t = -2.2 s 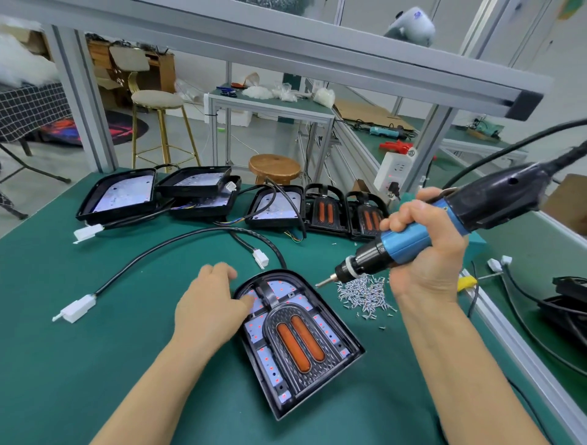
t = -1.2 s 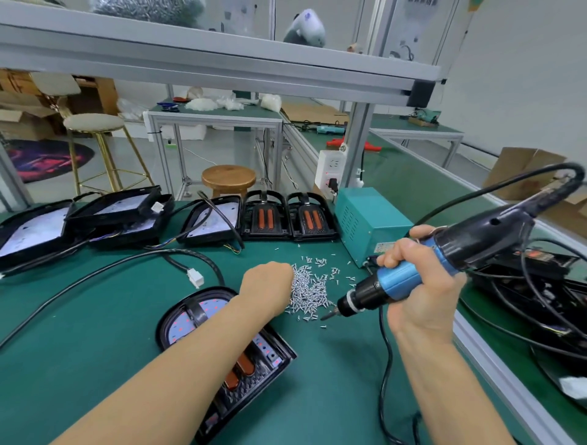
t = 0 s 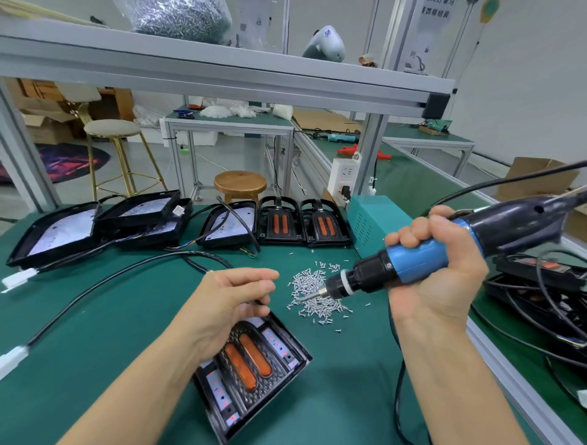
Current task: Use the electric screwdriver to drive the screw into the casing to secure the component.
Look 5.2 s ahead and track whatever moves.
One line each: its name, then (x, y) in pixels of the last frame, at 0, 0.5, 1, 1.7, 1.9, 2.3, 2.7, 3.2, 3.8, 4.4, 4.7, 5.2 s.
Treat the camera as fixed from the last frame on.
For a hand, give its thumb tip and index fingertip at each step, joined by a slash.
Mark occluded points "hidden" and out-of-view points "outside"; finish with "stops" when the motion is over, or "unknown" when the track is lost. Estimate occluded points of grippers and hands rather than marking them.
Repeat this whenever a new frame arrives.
blue and black electric screwdriver: (449, 248) (402, 231) (396, 233) (408, 233) (407, 235) (407, 236) (417, 243) (447, 236) (421, 264) (361, 247) (347, 243) (339, 243)
small silver screw: hidden (244, 297) (247, 299) (247, 290) (248, 290) (251, 293) (261, 293) (281, 278) (280, 322) (242, 314) (241, 307) (234, 313)
left hand: (274, 292)/(280, 280) (241, 308)/(251, 295) (244, 310)/(253, 299) (244, 304)/(250, 290) (247, 303)/(253, 289) (249, 303)/(254, 290) (261, 302)/(267, 290) (299, 287)/(300, 281) (195, 285)/(174, 277) (194, 321)/(190, 331) (205, 307)/(197, 316) (216, 326)/(217, 308)
right hand: (422, 225)/(433, 216) (376, 202)/(387, 195) (371, 206)/(382, 197) (385, 204)/(396, 193) (385, 206)/(397, 197) (383, 209)/(394, 198) (393, 216)/(403, 206) (429, 209)/(436, 203) (399, 244)/(408, 231) (332, 232)/(344, 221) (321, 229)/(332, 218) (313, 230)/(325, 220)

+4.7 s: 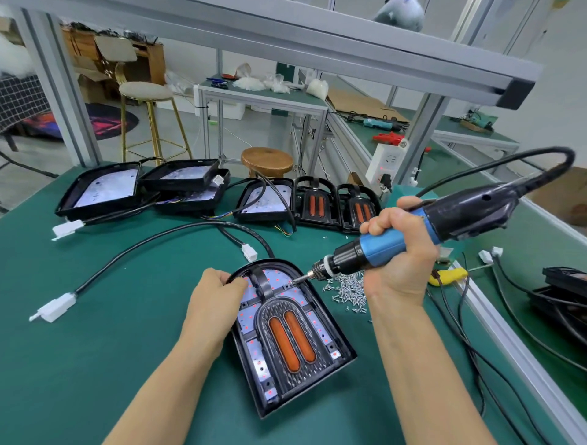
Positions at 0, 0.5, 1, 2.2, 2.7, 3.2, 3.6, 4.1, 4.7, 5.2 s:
blue and black electric screwdriver: (411, 233) (401, 232) (390, 232) (360, 222) (432, 229) (541, 280) (561, 296) (560, 303) (552, 275) (513, 252)
black lamp casing with orange strips and cable: (288, 332) (291, 328) (292, 328) (293, 327) (288, 314) (282, 316) (291, 322) stops
left hand: (242, 279)/(234, 287) (252, 299)/(255, 282) (253, 298)/(255, 280) (253, 301)/(260, 285) (247, 294)/(240, 275) (237, 286)/(223, 256) (334, 268)/(340, 273) (327, 268)/(331, 276) (331, 278)/(334, 265) (306, 293)/(318, 292)
right hand: (383, 215)/(397, 205) (372, 215)/(388, 206) (363, 217)/(377, 207) (329, 220)/(337, 209) (399, 210)/(417, 195) (512, 252)/(534, 238) (525, 267)/(553, 253) (520, 275)/(553, 261) (526, 244)/(543, 228) (488, 218)/(502, 199)

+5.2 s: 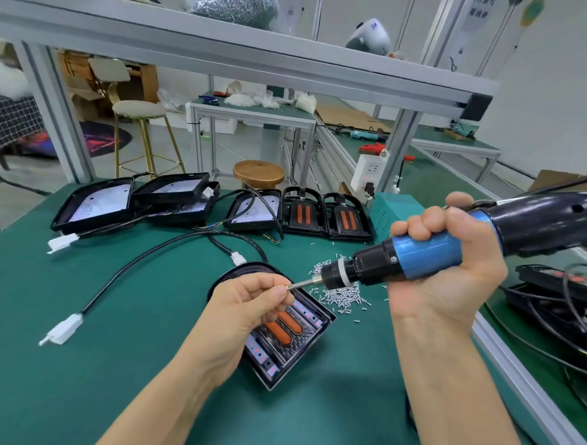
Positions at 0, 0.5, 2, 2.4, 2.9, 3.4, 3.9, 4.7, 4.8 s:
blue and black electric screwdriver: (460, 246) (456, 249) (377, 281) (368, 286) (355, 292) (336, 294) (475, 250) (573, 320) (574, 321)
black lamp casing with orange strips and cable: (278, 324) (278, 324) (267, 319) (267, 319) (264, 320) (262, 318) (271, 317) (293, 309) (293, 309)
small silver screw: (289, 287) (290, 288) (263, 366) (260, 371) (256, 373) hidden hidden hidden hidden
left hand: (288, 292)/(298, 291) (289, 295)/(297, 294) (258, 318)/(245, 313) (259, 320)/(245, 316) (259, 318)/(246, 318) (259, 321)/(244, 318) (253, 317)/(222, 313) (354, 307)/(366, 311) (349, 310)/(359, 313)
right hand: (438, 217)/(449, 200) (434, 222)/(444, 203) (345, 273)/(350, 248) (328, 281)/(332, 255) (321, 295)/(325, 276) (290, 317)/(283, 277) (441, 233)/(452, 196) (539, 292)/(573, 276) (540, 295)/(578, 279)

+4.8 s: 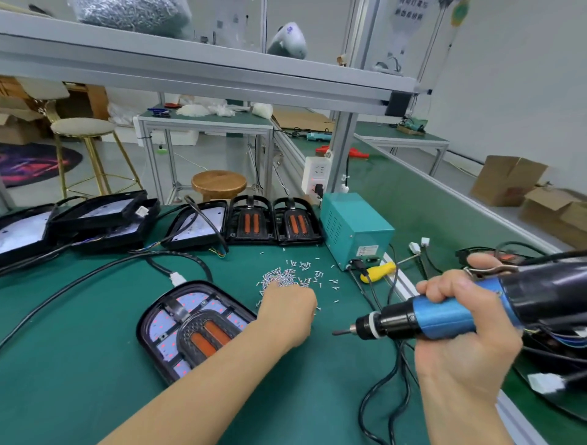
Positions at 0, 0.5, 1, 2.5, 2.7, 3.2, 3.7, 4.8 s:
blue and black electric screwdriver: (479, 306) (475, 303) (411, 260) (317, 268) (316, 269) (353, 268) (394, 276) (394, 251)
black lamp casing with orange strips and cable: (198, 330) (198, 330) (198, 330) (196, 341) (202, 339) stops
small silver screw: hidden hidden (240, 316) (228, 339) hidden hidden hidden hidden
left hand: (297, 317)/(307, 320) (306, 292)/(310, 295) (243, 334)/(241, 314) (231, 314)/(241, 317) (237, 311)/(248, 311) (261, 280)/(269, 282) (263, 287)/(270, 292) (259, 279)/(257, 270)
right hand: (451, 284)/(478, 265) (447, 277)/(469, 258) (393, 236)/(402, 216) (284, 257)/(298, 236) (284, 258)/(297, 238) (322, 254)/(336, 235) (367, 262)/(382, 243) (366, 229)/(383, 215)

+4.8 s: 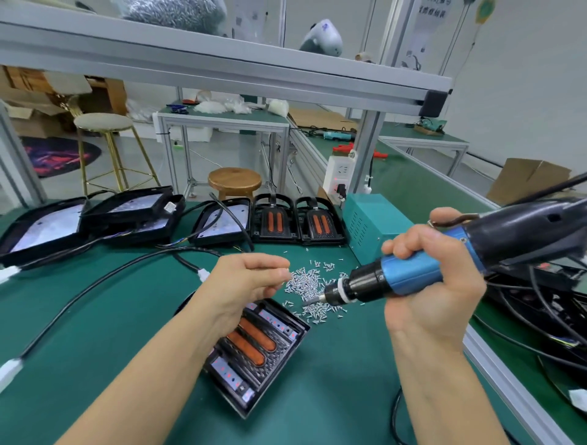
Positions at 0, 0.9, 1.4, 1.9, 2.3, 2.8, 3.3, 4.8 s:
blue and black electric screwdriver: (445, 258) (416, 233) (360, 227) (304, 235) (290, 243) (256, 256) (315, 243) (254, 241)
small silver screw: (291, 273) (252, 293) (218, 298) (194, 310) (175, 336) hidden hidden hidden
left hand: (291, 280)/(289, 270) (249, 302)/(261, 293) (215, 304)/(224, 295) (195, 314)/(199, 310) (187, 328)/(193, 304) (197, 322)/(211, 317) (188, 325)/(206, 324) (189, 320)/(193, 325)
right hand: (414, 234)/(434, 220) (383, 210)/(397, 192) (317, 208)/(331, 193) (261, 222)/(276, 205) (252, 235)/(263, 219) (224, 251)/(227, 232) (275, 232)/(289, 214) (217, 231)/(228, 218)

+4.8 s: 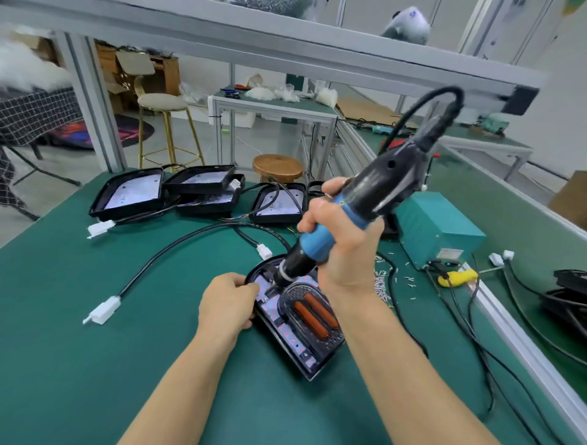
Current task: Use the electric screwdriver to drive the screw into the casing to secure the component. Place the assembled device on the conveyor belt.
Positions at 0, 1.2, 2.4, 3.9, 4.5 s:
blue and black electric screwdriver: (341, 218) (466, 229) (447, 290) (451, 313) (451, 313)
black lamp casing with orange strips and cable: (301, 314) (309, 312) (309, 301) (328, 285) (333, 285)
left hand: (253, 288)/(256, 292) (259, 282)/(260, 275) (289, 260)/(293, 242) (227, 265)/(242, 240) (186, 243)/(191, 235)
right hand: (306, 206)/(324, 194) (424, 213)/(440, 217) (407, 280)/(442, 296) (344, 300)/(334, 285) (348, 298)/(343, 286)

